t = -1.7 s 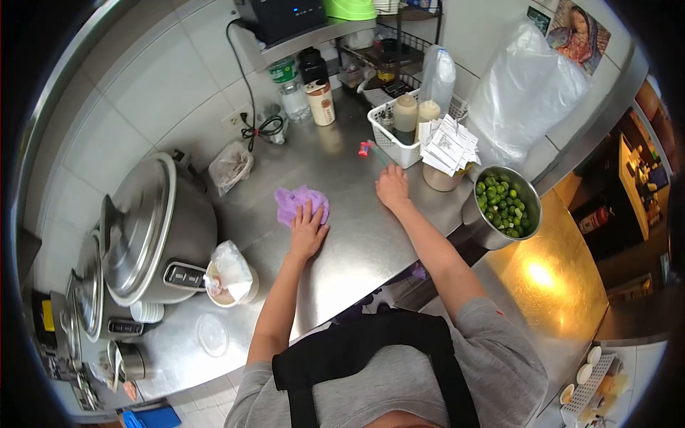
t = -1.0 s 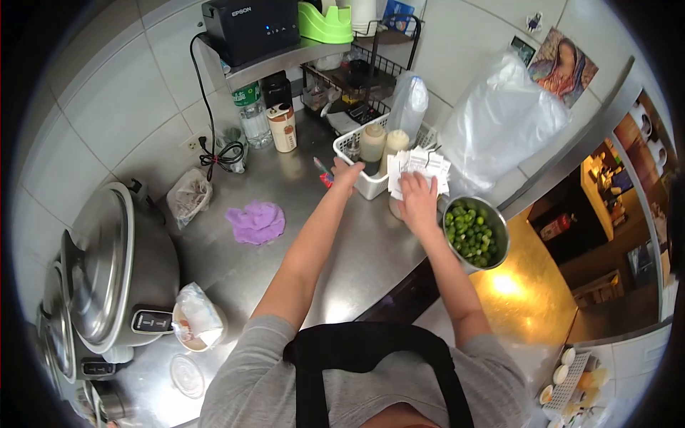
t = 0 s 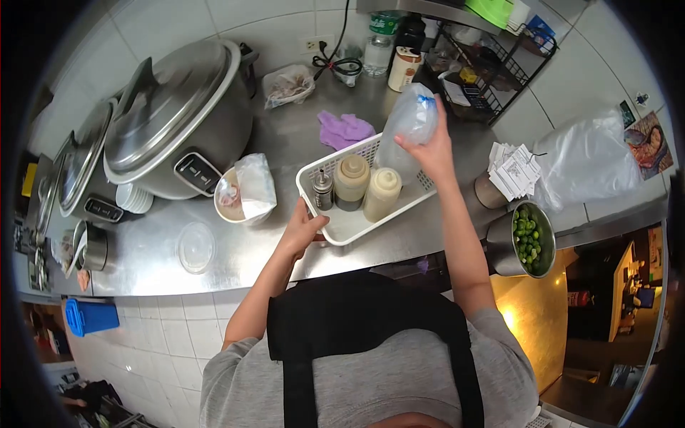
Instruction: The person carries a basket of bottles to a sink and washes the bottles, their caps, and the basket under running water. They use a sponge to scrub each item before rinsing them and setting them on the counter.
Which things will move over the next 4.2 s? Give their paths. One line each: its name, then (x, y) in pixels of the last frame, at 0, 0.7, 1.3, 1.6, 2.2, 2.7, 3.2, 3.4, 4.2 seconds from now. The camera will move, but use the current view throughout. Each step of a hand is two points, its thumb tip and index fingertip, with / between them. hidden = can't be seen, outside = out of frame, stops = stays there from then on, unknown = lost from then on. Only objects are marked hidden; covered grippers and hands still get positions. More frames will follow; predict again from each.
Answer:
white plastic basket: (366, 190) (370, 199) (353, 234) (289, 295) (149, 406) (146, 420) (127, 415) (104, 407) (81, 389)
squeeze bottle of dark sauce: (350, 182) (341, 196) (335, 235) (274, 299) (152, 418) outside (131, 423) (106, 414) (81, 394)
squeeze bottle of white sauce: (381, 194) (377, 208) (363, 257) (297, 325) (148, 417) (139, 420) (120, 413) (98, 405) (75, 386)
glass bottle with metal pourer: (322, 190) (313, 204) (308, 245) (253, 311) (165, 426) outside outside (117, 422) (88, 401)
tall item wrapped in a clear plastic bag: (408, 128) (504, 81) (509, 106) (510, 99) hidden hidden hidden hidden hidden
left hand: (328, 218)/(316, 193) (311, 214)/(307, 206) (311, 284)/(306, 255) (263, 354)/(260, 321) outside/(171, 424) outside (141, 426)/(143, 427) (117, 419)/(118, 419) (88, 397)/(90, 398)
right hand: (399, 138)/(426, 102) (516, 57)/(523, 59) (481, 60)/(496, 68) (505, 73)/(532, 80) (127, 286)/(118, 264) (105, 372)/(104, 373) (124, 366)/(123, 362) (130, 322)/(131, 319) (79, 356)/(79, 354)

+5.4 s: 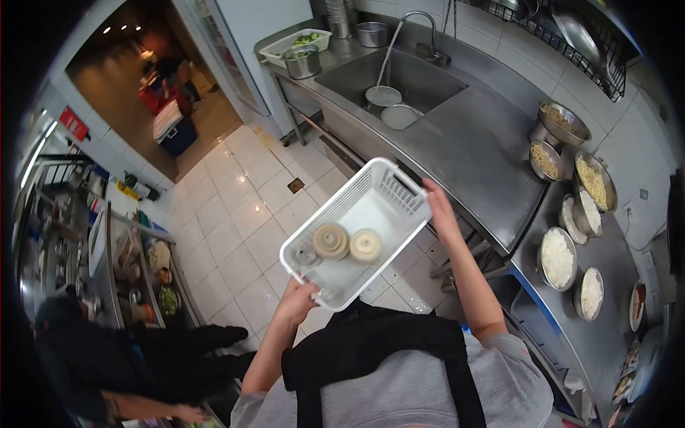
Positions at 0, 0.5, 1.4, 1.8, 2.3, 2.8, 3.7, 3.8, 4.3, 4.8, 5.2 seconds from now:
white plastic basket: (356, 232) (445, 142) (498, 107) stops
squeeze bottle of dark sauce: (331, 242) (424, 123) (485, 87) stops
squeeze bottle of white sauce: (365, 246) (447, 143) (502, 99) stops
glass bottle with metal pourer: (306, 256) (400, 109) hidden hidden hidden (466, 71) (443, 51) (433, 49) (402, 53) (421, 57) (444, 57)
blue and green sponge: hidden hidden (371, 34) (371, 34) (376, 35) (417, 68) (436, 70) (431, 68) (410, 34) (416, 40) (439, 83)
left hand: (318, 287)/(317, 265) (399, 133)/(408, 130) (406, 57)/(407, 58) (391, 30)/(391, 31) (374, 32)/(377, 29) (410, 68)/(417, 67) (452, 58)/(452, 57) (438, 61)/(438, 58) (399, 61)/(408, 63) (416, 51)/(431, 64) (452, 62)/(448, 63)
right hand: (430, 192)/(425, 180) (451, 153)/(467, 142) (438, 62)/(440, 55) (438, 57)/(442, 54) (434, 48)/(445, 47) (426, 71)/(420, 70) (454, 66)/(447, 65) (441, 63)/(443, 65) (407, 38)/(412, 37) (417, 45)/(426, 39) (444, 78)/(445, 84)

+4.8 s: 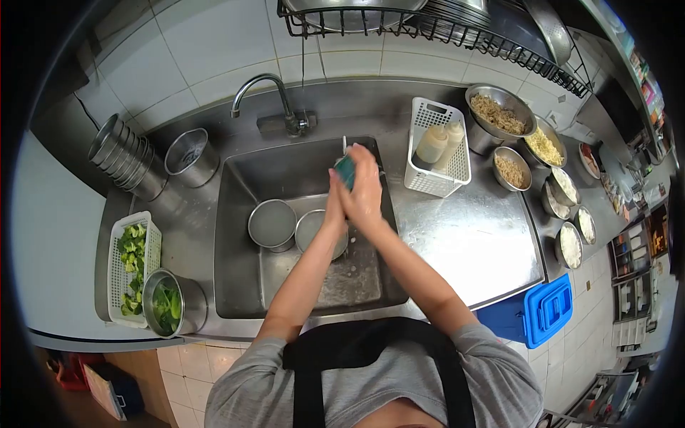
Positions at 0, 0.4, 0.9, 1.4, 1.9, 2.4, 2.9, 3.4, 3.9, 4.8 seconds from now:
squeeze bottle of dark sauce: (429, 147) (429, 147) (429, 147) (434, 133) (339, 175) (321, 196) (350, 187) (376, 112) (379, 103) (379, 103)
squeeze bottle of white sauce: (451, 142) (451, 142) (451, 142) (451, 142) (451, 142) (451, 142) (451, 142) (451, 142) (451, 142) (327, 182)
glass bottle with metal pourer: (344, 177) (347, 136) (341, 112) stops
blue and green sponge: (346, 171) (370, 181) (396, 214) (417, 214) (358, 227) (339, 215) (374, 171) (407, 205) (412, 217) (352, 198)
left hand: (329, 172)/(356, 173) (365, 137)/(355, 139) (356, 122)/(336, 118) (439, 129)/(421, 91) (323, 179)/(337, 169) (296, 192)/(324, 183) (344, 174)/(347, 165) (392, 116)/(372, 108) (454, 143)/(435, 113) (305, 168)/(339, 168)
right hand: (341, 171)/(351, 151) (367, 167)/(366, 170) (393, 209)/(391, 205) (432, 203)/(411, 200) (357, 248)/(350, 220) (331, 221)/(337, 194) (369, 161)/(357, 165) (403, 201)/(400, 197) (425, 206)/(406, 208) (345, 209)/(349, 191)

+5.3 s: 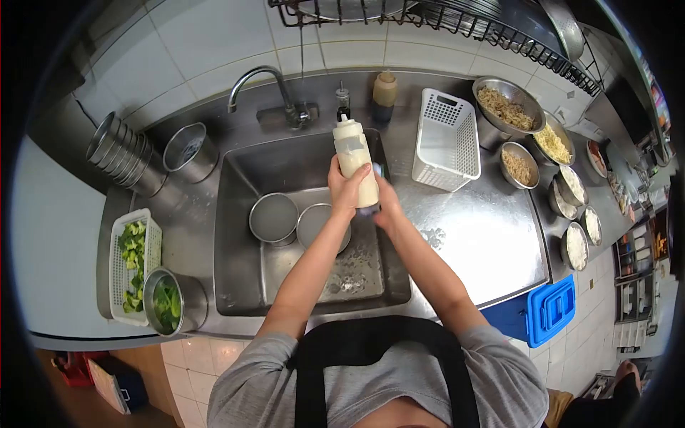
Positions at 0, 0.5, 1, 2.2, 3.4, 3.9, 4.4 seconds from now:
white plastic basket: (446, 140) (446, 140) (387, 239) (267, 223) (315, 208) (315, 222) (310, 222)
squeeze bottle of white sauce: (356, 164) (395, 105) stops
blue and green sponge: (375, 190) (443, 186) (458, 262) (229, 166) (272, 228) (282, 241) (275, 248)
left hand: (369, 164)/(354, 154) (396, 120)/(385, 111) (324, 217)/(334, 228) (260, 264)/(247, 253) (273, 243)/(266, 230) (264, 234)/(269, 229) (253, 228)/(257, 224)
right hand: (375, 170)/(364, 170) (439, 194)/(453, 176) (463, 274)/(448, 252) (226, 164)/(231, 143) (279, 228)/(275, 224) (290, 242)/(283, 233) (278, 256)/(273, 240)

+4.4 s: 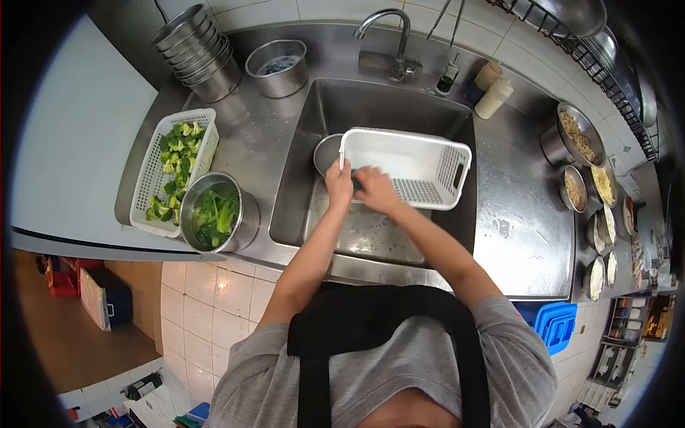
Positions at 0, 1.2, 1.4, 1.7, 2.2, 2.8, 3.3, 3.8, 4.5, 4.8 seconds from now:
white plastic basket: (406, 169) (368, 142) (365, 128) (381, 134) (383, 144) (389, 160) (409, 158) (412, 147) (420, 146) (413, 142)
blue and green sponge: (356, 184) (375, 200) (372, 189) (369, 162) (354, 199) (359, 206) (395, 141) (383, 151) (374, 166) (376, 155)
left hand: (343, 157)/(345, 155) (357, 185)/(354, 169) (348, 165)/(344, 148) (354, 166)/(352, 148) (345, 158)/(339, 129) (353, 199)/(356, 194) (362, 199)/(361, 177) (364, 197)/(365, 175) (372, 196)/(370, 172) (370, 198)/(367, 175)
right hand: (357, 193)/(357, 176) (384, 203)/(386, 200) (383, 195)/(383, 186) (377, 169)/(378, 158) (362, 207)/(365, 194) (363, 211)/(366, 199) (403, 143)/(405, 139) (385, 153)/(392, 151) (376, 174)/(381, 166) (377, 160)/(387, 154)

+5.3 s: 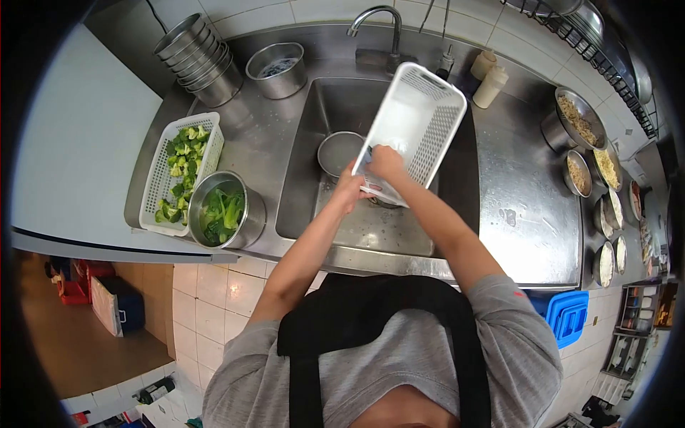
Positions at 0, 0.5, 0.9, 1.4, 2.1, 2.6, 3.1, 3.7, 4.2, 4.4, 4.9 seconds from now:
white plastic basket: (410, 133) (407, 122) (394, 130) (395, 144) (350, 152) (364, 133) (364, 120) (385, 127) (367, 128) (357, 118) (390, 121)
blue and green sponge: (369, 156) (380, 126) (378, 128) (378, 109) (315, 84) (280, 64) stops
curved metal faucet: (386, 11) (386, 11) (386, 11) (386, 11) (386, 11) (390, 13) (383, 6) (397, 20) stops
left hand: (362, 183)/(356, 157) (362, 179)/(365, 159) (359, 190)/(360, 167) (363, 203)/(355, 180) (335, 195)/(339, 186) (325, 161)/(319, 150) (363, 74)/(354, 76) (406, 85)/(394, 80) (376, 87)/(374, 81) (330, 75)/(330, 67) (393, 78)/(396, 68)
right hand: (368, 163)/(377, 158) (374, 132)/(389, 134) (374, 136)/(389, 129) (387, 118)/(387, 103) (315, 70)/(312, 76) (401, 53)/(403, 55) (367, 24)/(362, 17) (406, 52)/(407, 55) (378, 84)/(374, 72) (350, 77)/(348, 69) (424, 89)/(425, 80)

